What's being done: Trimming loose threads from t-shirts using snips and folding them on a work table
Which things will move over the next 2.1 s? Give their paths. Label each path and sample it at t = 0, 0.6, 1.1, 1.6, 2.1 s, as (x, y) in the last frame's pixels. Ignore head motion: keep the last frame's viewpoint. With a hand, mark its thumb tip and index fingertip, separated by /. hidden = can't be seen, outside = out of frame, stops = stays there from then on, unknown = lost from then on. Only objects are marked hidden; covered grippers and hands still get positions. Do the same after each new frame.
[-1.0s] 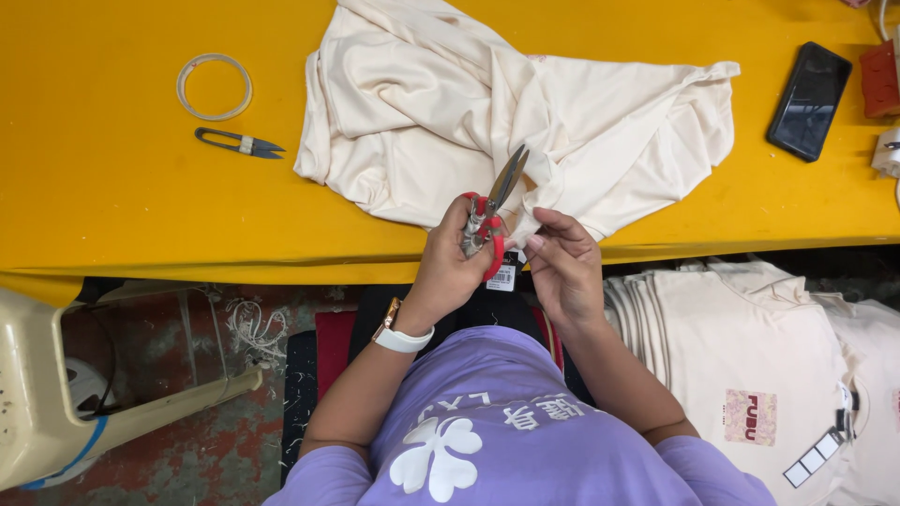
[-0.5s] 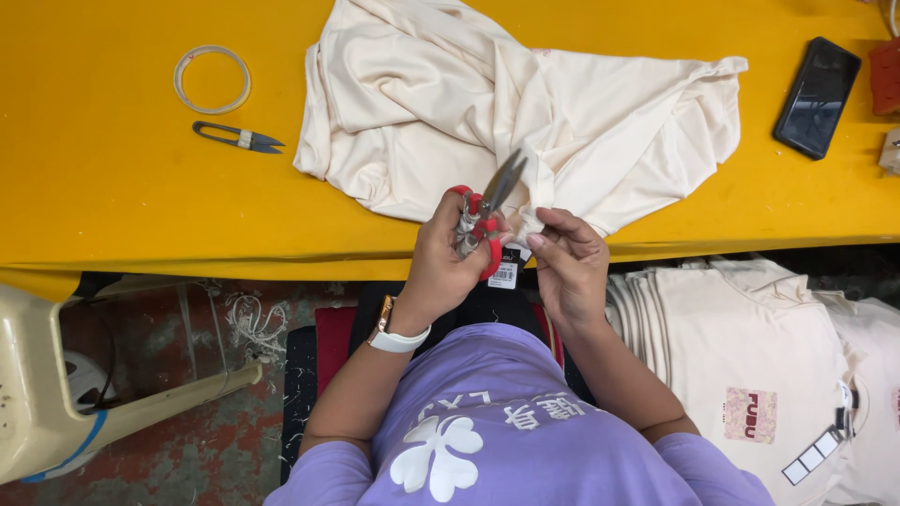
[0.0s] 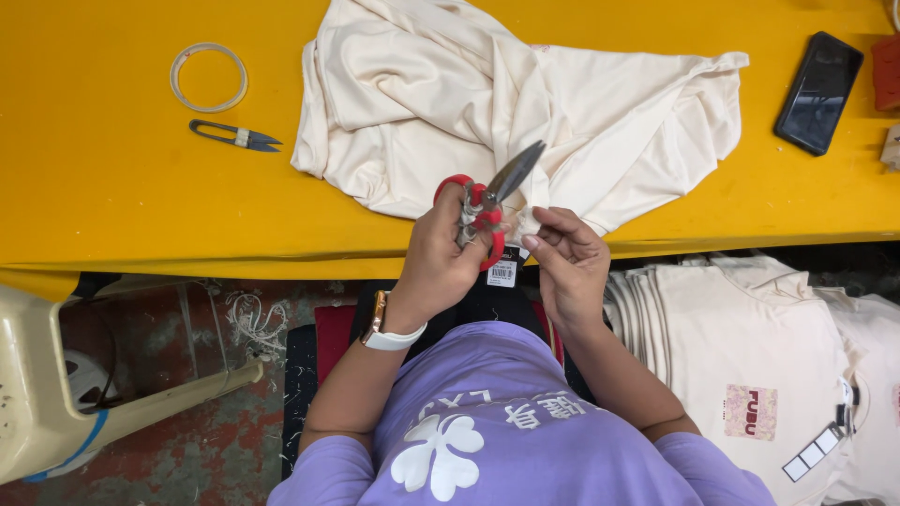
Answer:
red-handled scissors: (485, 207) (517, 219) (508, 217) (489, 219) (484, 227)
left hand: (494, 230)/(483, 214) (509, 239)/(500, 217) (508, 244)/(498, 220) (503, 244)/(493, 228) (500, 246)/(485, 232)

